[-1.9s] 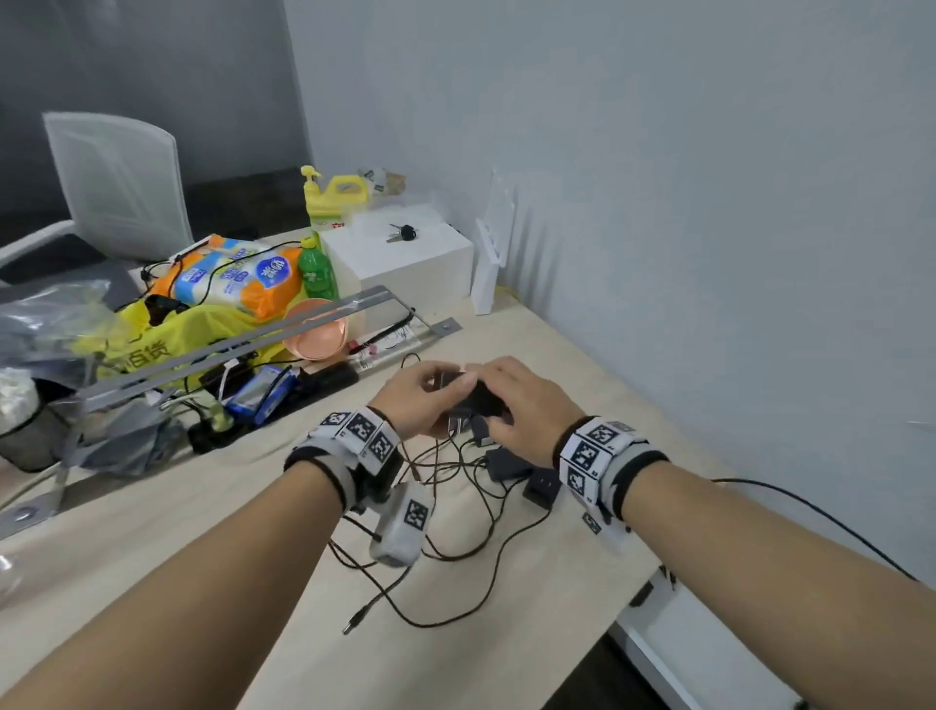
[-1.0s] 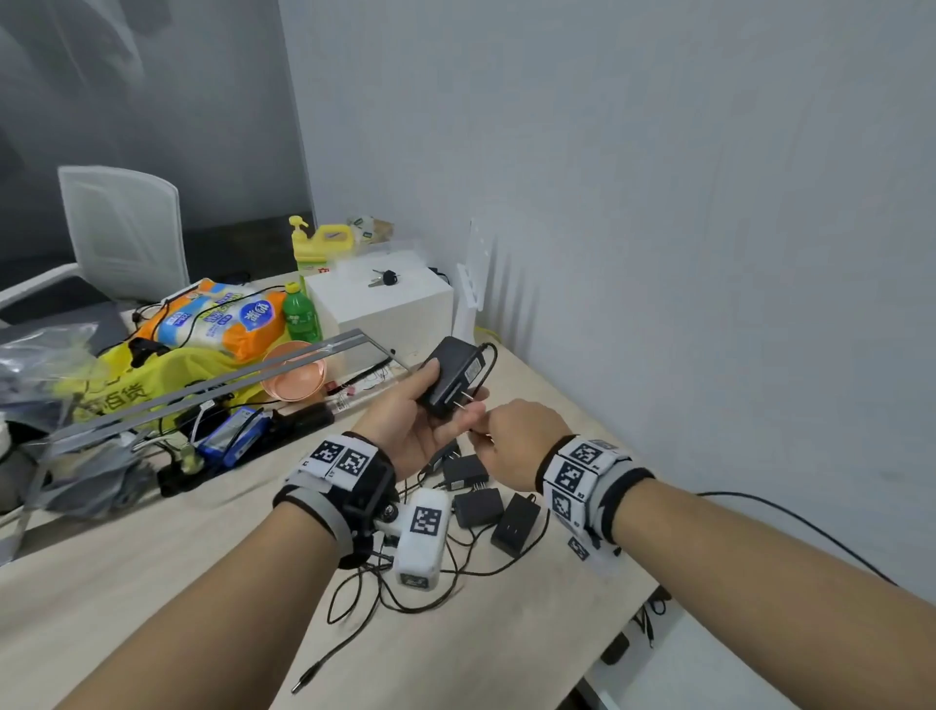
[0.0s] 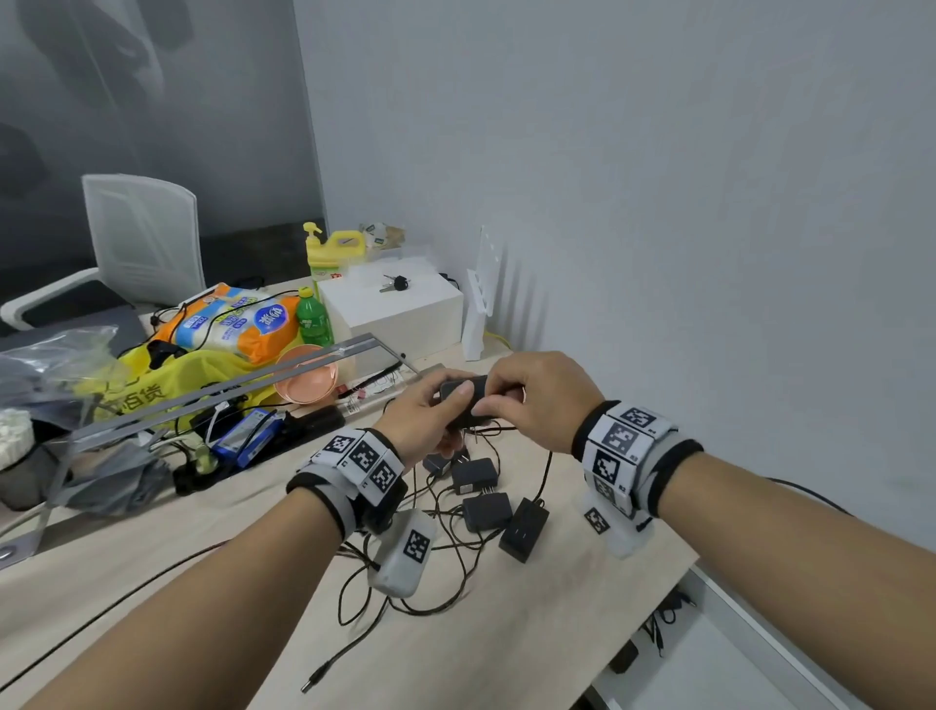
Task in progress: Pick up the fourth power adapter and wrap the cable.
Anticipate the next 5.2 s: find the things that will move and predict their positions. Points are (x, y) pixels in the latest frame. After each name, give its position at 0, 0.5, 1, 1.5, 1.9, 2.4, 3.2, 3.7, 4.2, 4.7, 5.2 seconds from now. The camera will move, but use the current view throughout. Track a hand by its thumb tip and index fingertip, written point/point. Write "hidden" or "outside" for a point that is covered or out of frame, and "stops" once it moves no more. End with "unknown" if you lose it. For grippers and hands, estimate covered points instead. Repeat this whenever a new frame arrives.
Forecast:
black power adapter with cable: (467, 400) (472, 418) (440, 388) (454, 417) (463, 411) (470, 409) (418, 371) (446, 408) (427, 367) (415, 405) (438, 412)
left hand: (469, 381)/(478, 381) (469, 435)/(480, 400) (447, 411)/(435, 371) (453, 441)/(461, 397) (465, 439)/(462, 396) (486, 409)/(471, 396) (415, 377)/(416, 340) (444, 409)/(445, 387) (428, 374)/(422, 355) (435, 427)/(423, 383) (435, 428)/(437, 392)
right hand: (472, 403)/(491, 405) (475, 376)/(492, 377) (461, 426)/(470, 449) (454, 386)/(479, 379) (453, 370)/(472, 376) (453, 376)/(467, 385) (432, 397)/(452, 421) (435, 363)/(452, 375) (455, 387)/(449, 410) (431, 411)/(453, 424) (452, 375)/(462, 390)

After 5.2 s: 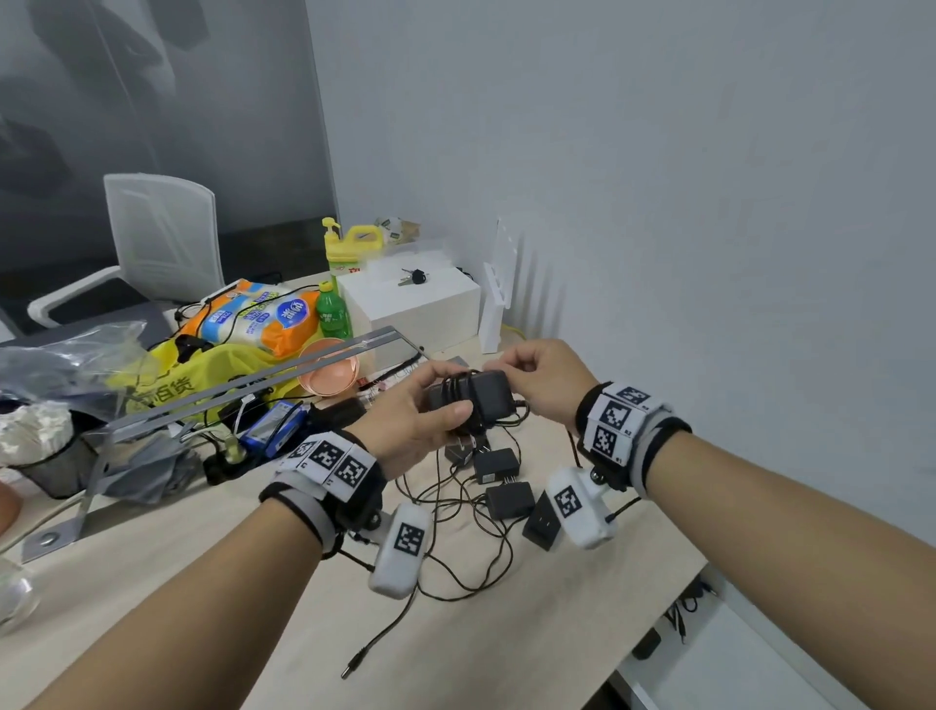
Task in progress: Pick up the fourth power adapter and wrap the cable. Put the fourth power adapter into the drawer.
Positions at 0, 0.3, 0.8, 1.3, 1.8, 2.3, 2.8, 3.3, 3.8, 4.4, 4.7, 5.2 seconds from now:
black power adapter with cable: (471, 400) (474, 399) (446, 384) (481, 432) (468, 394) (469, 388) (467, 386) (479, 398) (511, 446) (549, 482) (647, 542) (765, 637)
left hand: (471, 414)/(470, 380) (479, 403)/(479, 380) (457, 391)/(434, 365) (492, 443)/(484, 413) (473, 392)/(472, 381) (488, 399)/(485, 381) (485, 397)/(480, 382) (511, 414)/(500, 396) (521, 474)/(515, 432) (559, 495)/(544, 473) (655, 546)/(633, 518) (720, 615)/(700, 579)
right hand: (483, 363)/(492, 379) (492, 366)/(499, 387) (473, 418)/(487, 445) (484, 399)/(498, 395) (503, 371)/(516, 348) (503, 374)/(506, 350) (509, 388)/(488, 366) (485, 394)/(473, 370) (495, 393)/(498, 397) (558, 493)/(562, 430) (655, 576)/(645, 504) (768, 666)/(778, 628)

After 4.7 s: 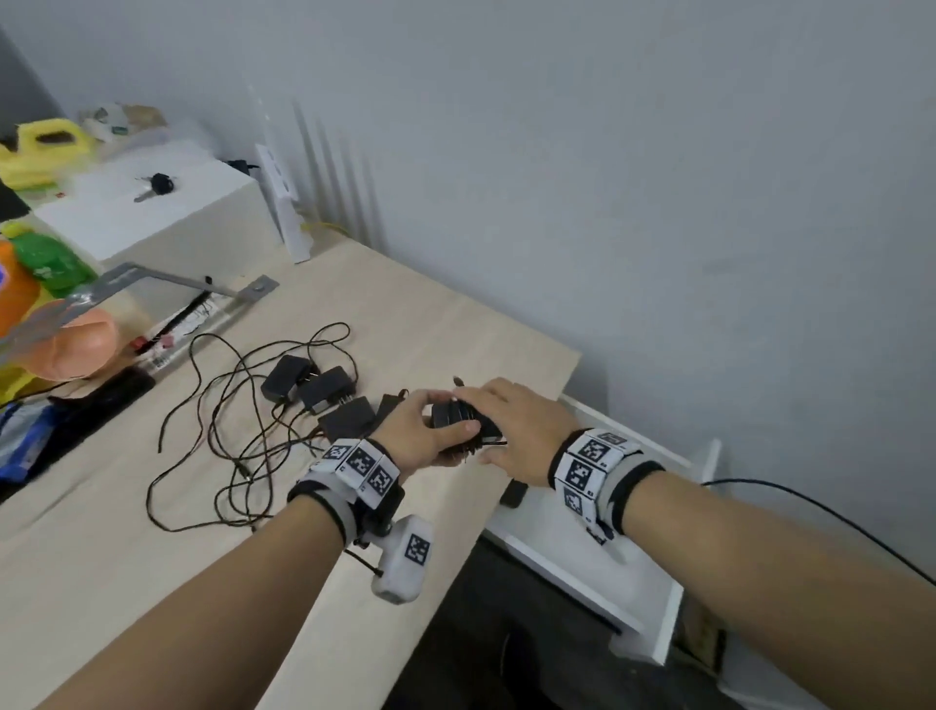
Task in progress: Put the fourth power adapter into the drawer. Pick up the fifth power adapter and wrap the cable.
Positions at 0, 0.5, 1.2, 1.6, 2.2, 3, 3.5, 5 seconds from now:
black power adapter with cable: (465, 423) (613, 444) (574, 438) (574, 444) hidden hidden hidden (532, 497)
black power adapter with cable: (347, 419) (347, 419) (347, 419) (347, 419) (347, 419) (331, 428) (308, 393) outside
left hand: (472, 425)/(453, 402) (555, 455)/(538, 428) (539, 451)/(531, 431) (537, 453)/(527, 429) (424, 450)/(408, 426) (237, 530)/(226, 494) (239, 493)/(229, 457) outside
right hand: (476, 454)/(455, 386) (602, 478)/(608, 442) (584, 474)/(577, 437) (575, 471)/(581, 440) (529, 386)/(518, 359) (343, 444)/(328, 408) (320, 411)/(315, 374) (209, 352)/(256, 355)

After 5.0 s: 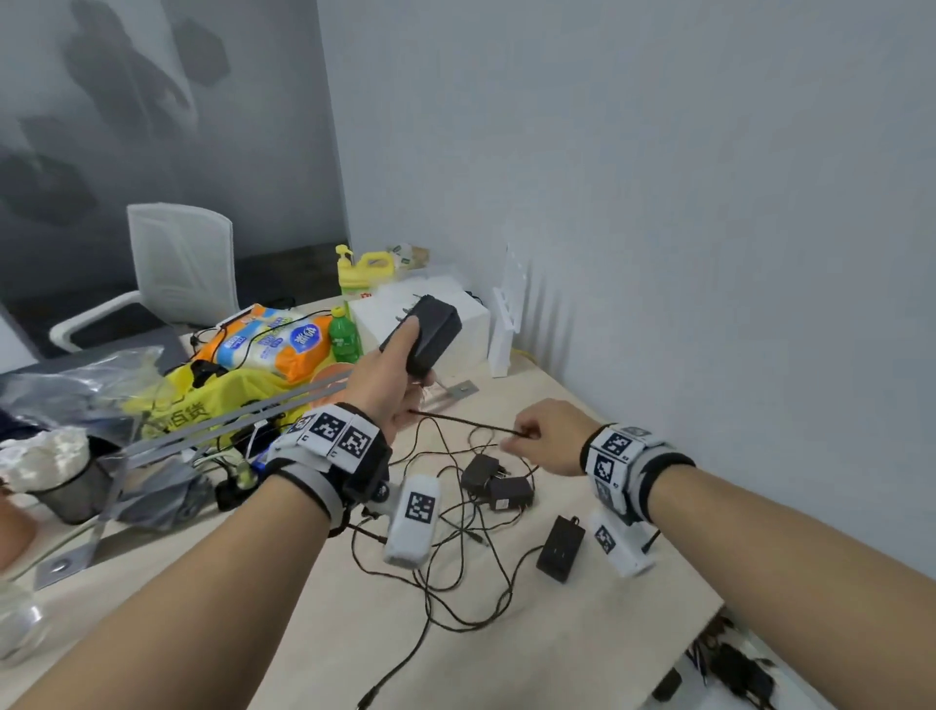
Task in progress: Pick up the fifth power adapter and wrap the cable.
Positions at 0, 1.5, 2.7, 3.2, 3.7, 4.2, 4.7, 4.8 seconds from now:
black power adapter with cable: (424, 335) (466, 380) (469, 393) (496, 405) (476, 399) (510, 430) (518, 429) (518, 433)
left hand: (412, 321)/(427, 348) (469, 377)/(477, 387) (473, 409)/(481, 379) (476, 398)/(500, 406) (471, 405)/(459, 373) (495, 431)/(497, 405) (513, 414)/(514, 417) (512, 417)/(514, 419)
right hand: (499, 442)/(532, 455) (502, 456)/(488, 416) (476, 389)/(497, 377) (515, 375)/(520, 399) (485, 424)/(507, 451) (502, 383)/(513, 402) (492, 384)/(502, 406) (490, 382)/(501, 407)

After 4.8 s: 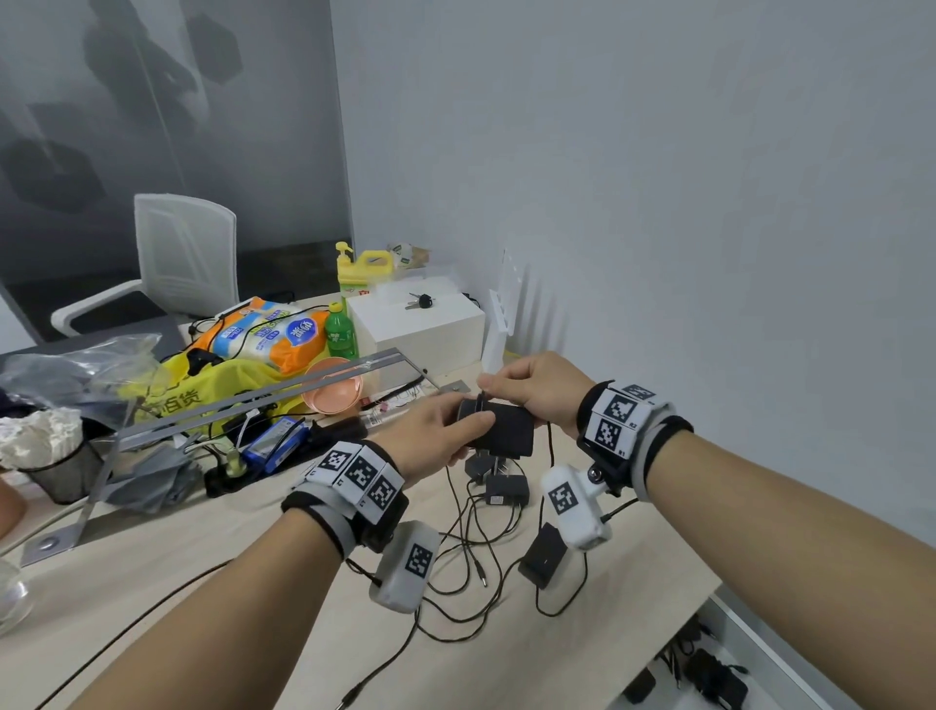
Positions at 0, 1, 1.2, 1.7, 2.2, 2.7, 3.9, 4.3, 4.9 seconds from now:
black power adapter with cable: (497, 427) (451, 393) (457, 423) (456, 373) (446, 394) (459, 390) (467, 419) (467, 409) (457, 400)
left hand: (491, 412)/(494, 414) (452, 395)/(450, 376) (452, 424)/(458, 406) (440, 380)/(453, 372) (448, 392)/(436, 380) (443, 400)/(461, 383) (463, 424)/(463, 404) (452, 411)/(462, 381) (444, 401)/(459, 393)
right hand: (472, 377)/(482, 402) (461, 413)/(480, 439) (464, 388)/(486, 395) (482, 390)/(475, 407) (467, 401)/(482, 422) (478, 362)/(488, 386) (480, 395)/(472, 405) (482, 418)/(465, 417) (469, 428)/(466, 436)

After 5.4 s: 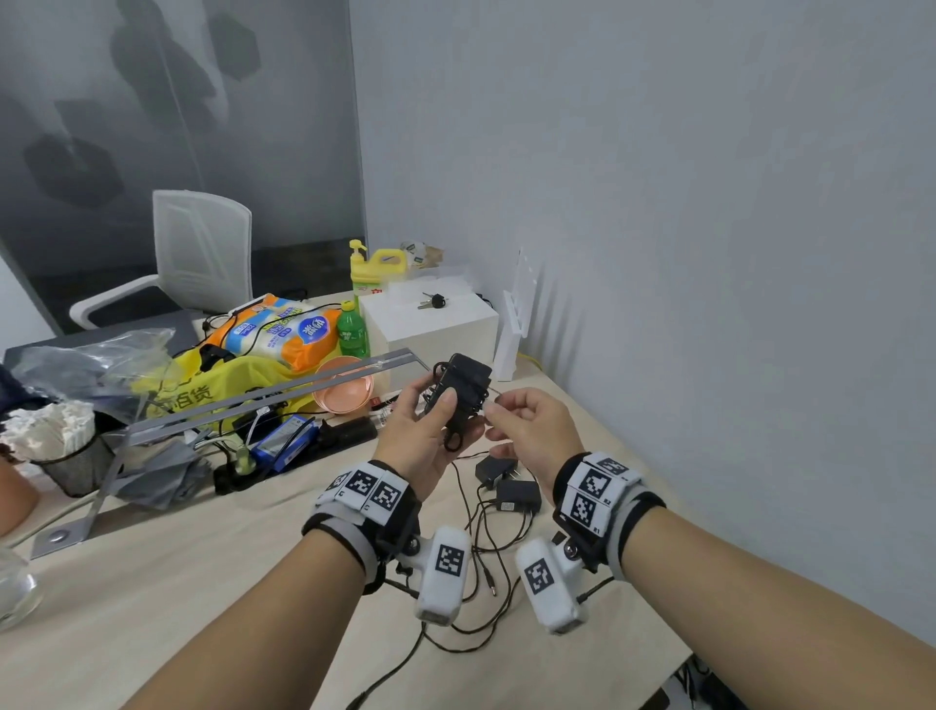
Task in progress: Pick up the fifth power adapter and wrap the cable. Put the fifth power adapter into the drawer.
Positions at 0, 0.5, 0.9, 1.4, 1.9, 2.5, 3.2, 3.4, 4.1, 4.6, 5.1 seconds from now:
black power adapter with cable: (459, 391) (464, 379) (463, 390) (465, 401) (458, 396) (460, 420) (620, 484) (686, 557) (752, 706) (750, 684) (756, 669)
left hand: (454, 392)/(451, 374) (454, 378)/(453, 364) (456, 378)/(474, 376) (461, 386)/(476, 381) (451, 384)/(470, 384) (455, 407)/(470, 414) (618, 468)/(644, 479) (690, 543)/(695, 548) (720, 688)/(715, 699) (704, 695)/(691, 696) (726, 679)/(720, 698)
right hand: (487, 405)/(494, 408) (478, 395)/(485, 393) (480, 384)/(488, 388) (492, 406)/(480, 379) (491, 387)/(498, 413) (515, 440)/(516, 457) (691, 522)/(683, 532) (762, 570)/(764, 567) outside/(760, 706) outside/(728, 696) (729, 698)/(743, 673)

